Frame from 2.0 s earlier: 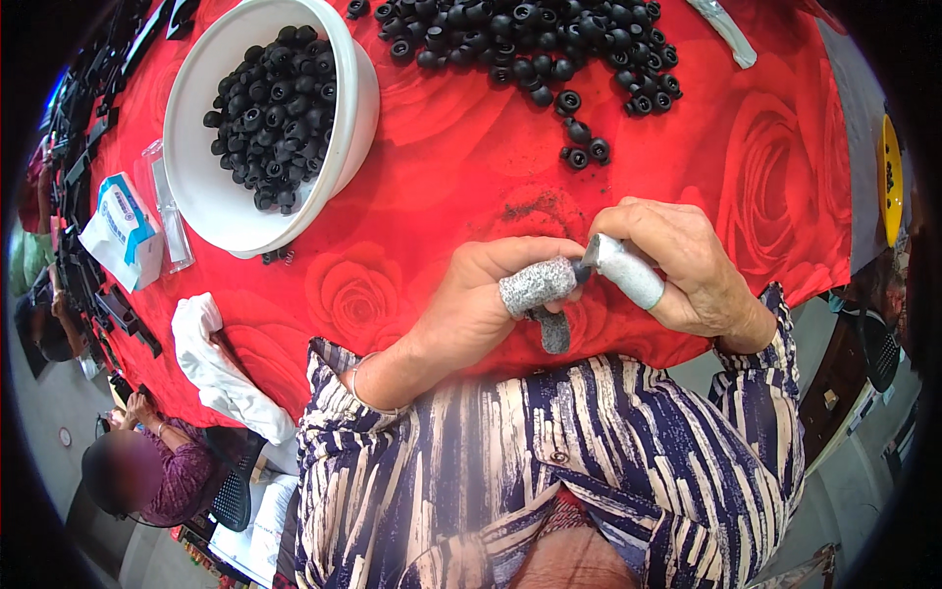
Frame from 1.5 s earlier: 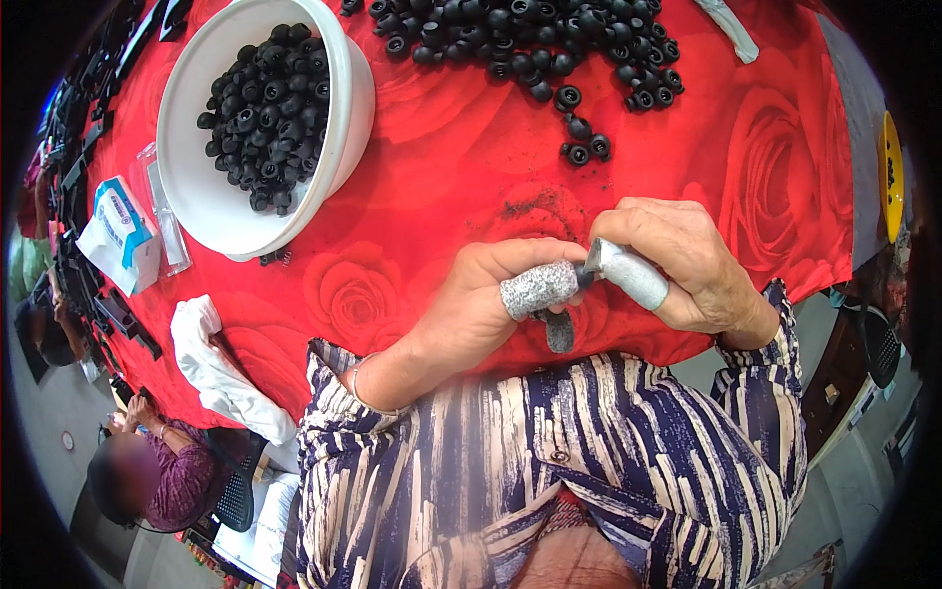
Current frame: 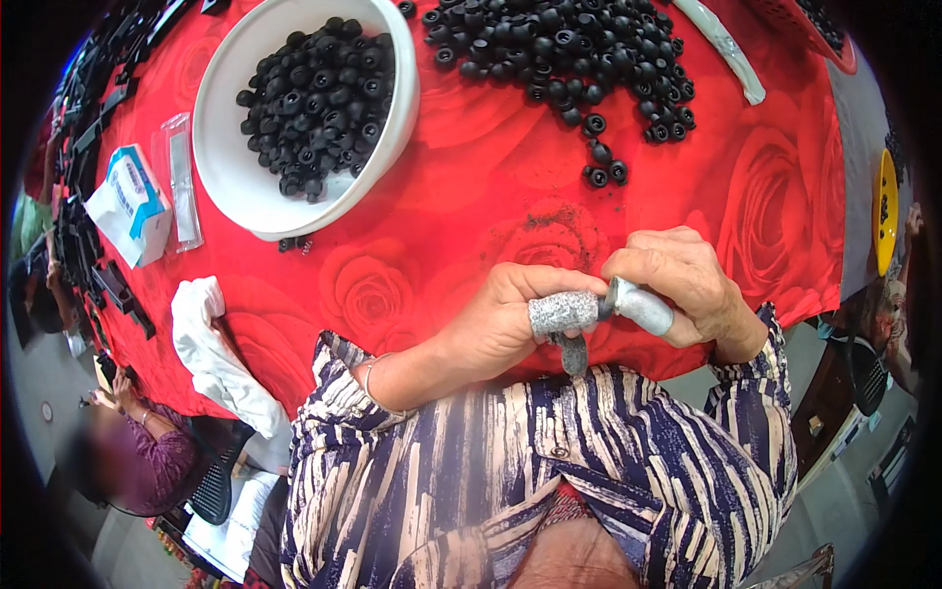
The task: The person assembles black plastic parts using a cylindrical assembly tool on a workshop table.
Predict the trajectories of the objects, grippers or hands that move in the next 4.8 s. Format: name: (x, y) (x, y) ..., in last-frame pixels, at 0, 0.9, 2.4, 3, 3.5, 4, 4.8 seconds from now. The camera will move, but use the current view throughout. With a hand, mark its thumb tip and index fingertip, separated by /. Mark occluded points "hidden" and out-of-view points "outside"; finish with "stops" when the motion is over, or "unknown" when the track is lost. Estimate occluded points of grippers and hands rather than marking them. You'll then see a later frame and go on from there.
metal blade tool with wrapped handle: (615, 293) (634, 345) (654, 300) (655, 331) (652, 265) (611, 259) (606, 272)
round black plastic cap: (603, 306) (596, 291) (600, 290) (599, 294) (590, 284) (592, 284) (596, 292)
right hand: (613, 306)/(613, 273) (612, 310)/(603, 277) (591, 322)/(592, 275) (597, 313)/(601, 277) (615, 293)/(620, 232) (613, 283)/(612, 242) (610, 289)/(610, 257)

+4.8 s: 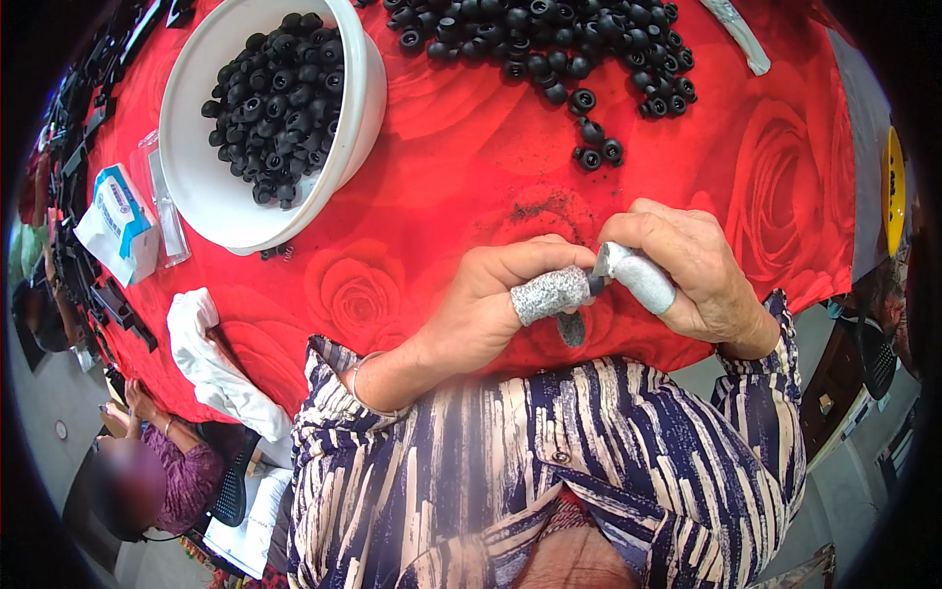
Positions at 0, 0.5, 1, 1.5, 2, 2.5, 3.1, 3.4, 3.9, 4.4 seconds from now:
metal blade tool with wrapped handle: (605, 261) (607, 343) (614, 302) (628, 329) (586, 179) (603, 306) (642, 284) (642, 315) (651, 302) (632, 310)
round black plastic cap: (595, 283) (569, 256) (590, 264) (585, 261) hidden hidden hidden hidden hidden hidden
round black plastic cap: (589, 159) (589, 159) (589, 159) (589, 159) (586, 154) (569, 278) (580, 282) (581, 288) (583, 283) (575, 253)
left hand: (576, 289)/(603, 265) (552, 259)/(583, 241) (564, 268)/(590, 249) (568, 275)/(591, 253) (282, 142)/(233, 115) (545, 263)/(555, 234) (550, 276)/(581, 264) (552, 279)/(582, 261) (560, 286)/(590, 268) (560, 256)/(586, 228)
right hand: (609, 280)/(608, 244) (616, 326)/(611, 291) (591, 285)/(591, 243) (592, 286)/(595, 260) (600, 173)/(601, 145) (566, 275)/(566, 245) (570, 297)/(572, 253) (575, 294)/(577, 253) (581, 299)/(576, 261) (590, 271)/(588, 244)

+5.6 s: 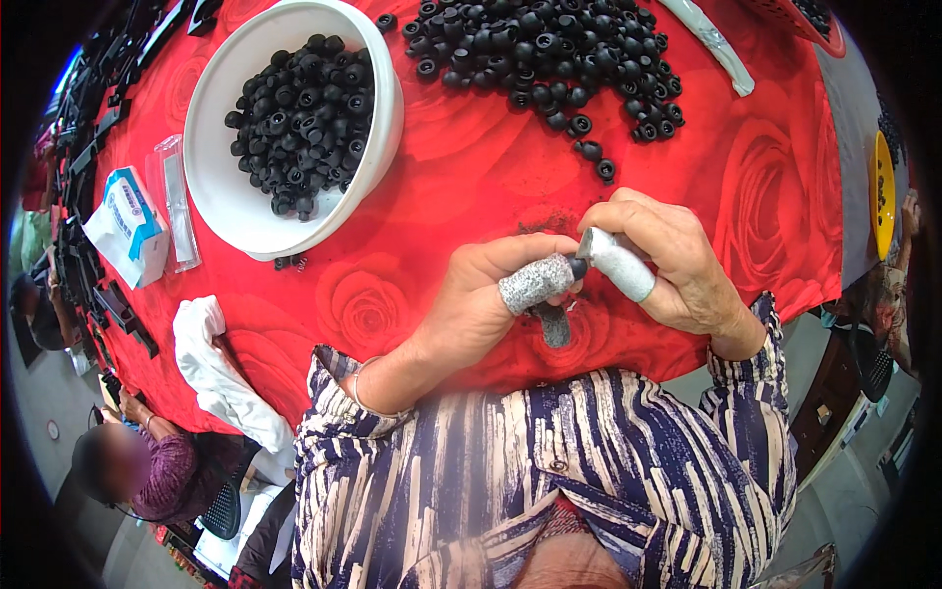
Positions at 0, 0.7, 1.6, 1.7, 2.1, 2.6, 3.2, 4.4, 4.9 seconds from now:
metal blade tool with wrapped handle: (590, 244) (590, 253) (629, 263) (613, 281) (613, 321) (641, 242) (653, 269) (640, 306) (651, 333)
round black plastic cap: (577, 267) (578, 273) (564, 246) (574, 257) (577, 264) (557, 272) hidden hidden hidden
round black plastic cap: (605, 171) (605, 171) (605, 171) (605, 171) (605, 171) (605, 171) (607, 245) (585, 288) (588, 310)
left hand: (555, 273)/(576, 245) (557, 279)/(580, 256) (538, 250)/(567, 235) (549, 263)/(577, 248) (557, 264)/(584, 248) (542, 286)/(558, 255) (520, 244)/(521, 203) (562, 291)/(586, 279) (568, 300)/(592, 289)
right hand: (597, 258)/(591, 228) (597, 269)/(593, 239) (592, 290)/(597, 236) (579, 286)/(585, 236) (591, 285)/(584, 249) (600, 216)/(620, 198) (581, 244)/(605, 218) (579, 303)/(579, 267) (591, 321)/(587, 287)

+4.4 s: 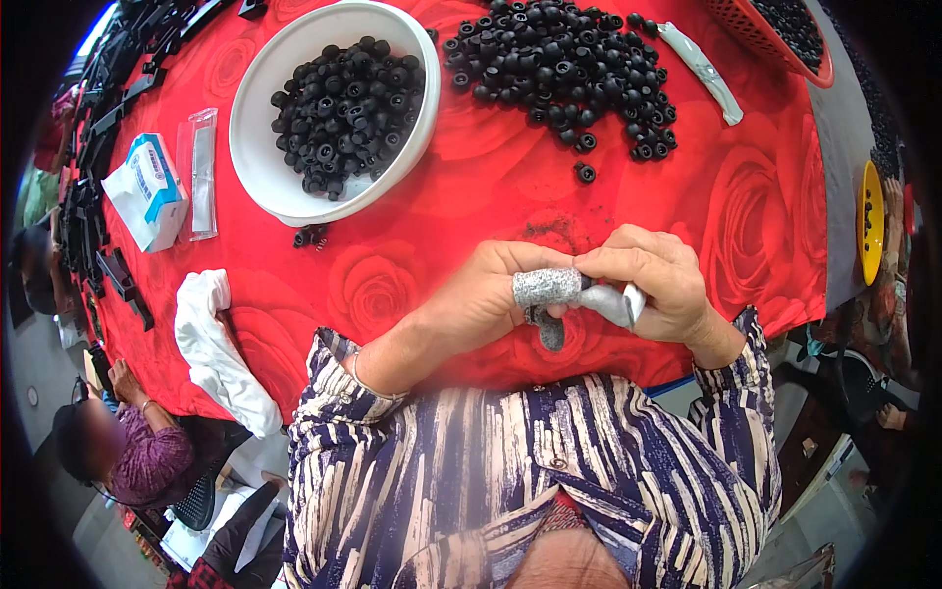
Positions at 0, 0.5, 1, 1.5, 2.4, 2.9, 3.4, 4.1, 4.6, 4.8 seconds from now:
metal blade tool with wrapped handle: (633, 303) (643, 329) (643, 335) (608, 250) (592, 263) (592, 265) (633, 253) (666, 300) (582, 188) (597, 280)
round black plastic cap: (584, 281) (586, 302) (590, 288) (579, 274) (581, 279) (581, 279) (571, 255) (593, 277) hidden hidden
round black plastic cap: (586, 174) (586, 174) (586, 174) (586, 174) (586, 174) (586, 174) (586, 174) (586, 174) (576, 175) (571, 245)
left hand: (563, 288)/(584, 280) (567, 298)/(588, 291) (573, 292)/(595, 282) (567, 283)/(586, 272) (566, 290)/(583, 268) (564, 286)/(586, 269) (553, 262)/(577, 247) (575, 284)/(591, 267) (405, 164)/(374, 117) (544, 248)/(542, 230)
right hand: (577, 301)/(579, 265) (587, 319)/(586, 284) (588, 307)/(594, 277) (609, 269)/(600, 239) (597, 282)/(592, 254) (596, 280)/(590, 252) (598, 288)/(606, 238) (599, 274)/(616, 256) (577, 186)/(594, 167) (568, 255)/(579, 231)

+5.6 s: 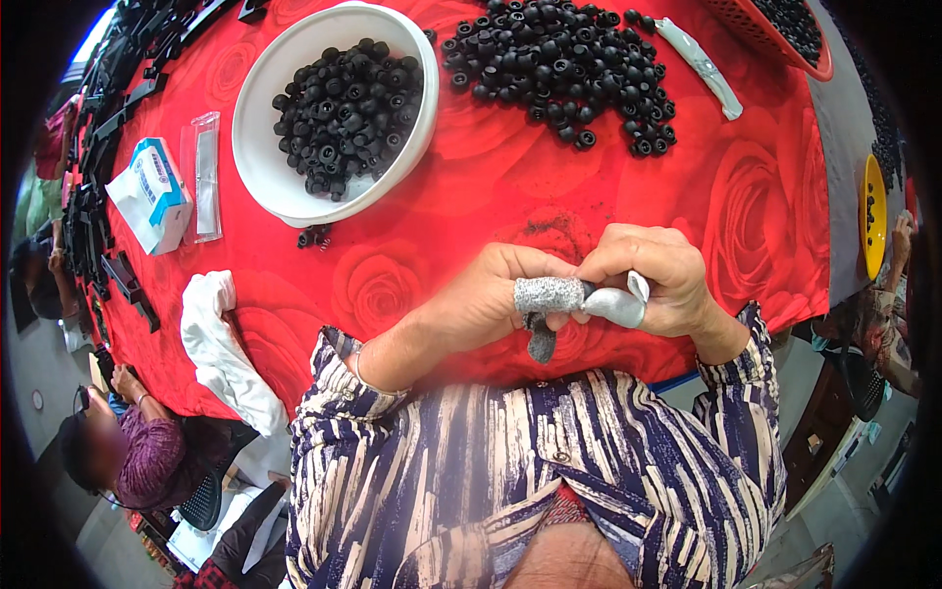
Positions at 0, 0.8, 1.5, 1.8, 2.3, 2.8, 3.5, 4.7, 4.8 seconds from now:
metal blade tool with wrapped handle: (637, 287) (627, 339) (622, 345) (629, 291) (592, 256) (592, 265) (612, 284) (590, 259) (590, 260)
round black plastic cap: (587, 290) (586, 284) (583, 280) (577, 269) (579, 276) (582, 280) (578, 265) (578, 275) (579, 275)
left hand: (566, 293)/(586, 289) (570, 289)/(592, 277) (570, 287)/(591, 275) (566, 278)/(587, 269) (564, 286)/(584, 267) (566, 290)/(586, 271) (559, 270)/(581, 254) (562, 279)/(583, 261) (563, 279)/(585, 262)
right hand: (585, 310)/(584, 277) (593, 300)/(588, 266) (600, 304)/(592, 269) (596, 302)/(599, 255) (597, 273)/(595, 242) (598, 278)/(594, 252) (579, 288)/(583, 242) (596, 274)/(593, 247) (597, 274)/(593, 248)

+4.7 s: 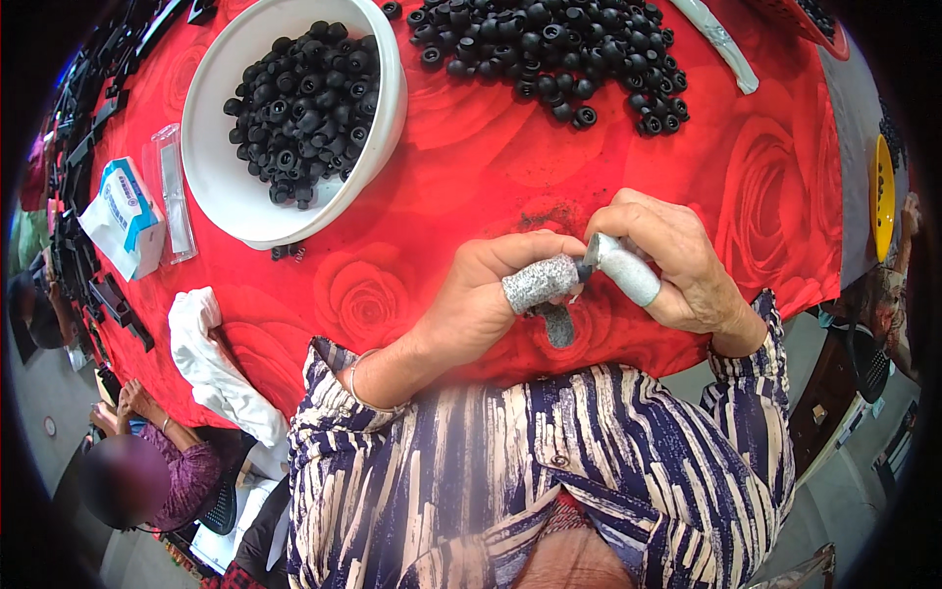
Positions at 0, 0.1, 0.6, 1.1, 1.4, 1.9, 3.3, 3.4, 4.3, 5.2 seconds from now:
metal blade tool with wrapped handle: (595, 250) (595, 251) (591, 274) (622, 329) (647, 328) (648, 283) (638, 307) (637, 303) (636, 332) (639, 332)
round black plastic cap: (581, 269) (583, 270) (577, 260) (584, 272) (597, 276) (590, 278) (589, 292) (588, 292) (584, 288) (591, 300)
left hand: (563, 274)/(587, 251) (564, 275)/(588, 252) (563, 264)/(586, 247) (562, 265)/(591, 264) (580, 271)/(604, 269) (559, 274)/(583, 289) (573, 277)/(587, 296) (568, 278)/(585, 298) (563, 287)/(588, 284) (570, 302)/(590, 293)
right hand: (601, 267)/(597, 236) (602, 267)/(597, 238) (604, 284)/(599, 249) (585, 288)/(592, 258) (584, 295)/(601, 267) (584, 298)/(588, 262) (574, 316)/(596, 282) (572, 320)/(596, 280) (586, 308)/(588, 276) (580, 328)/(592, 286)

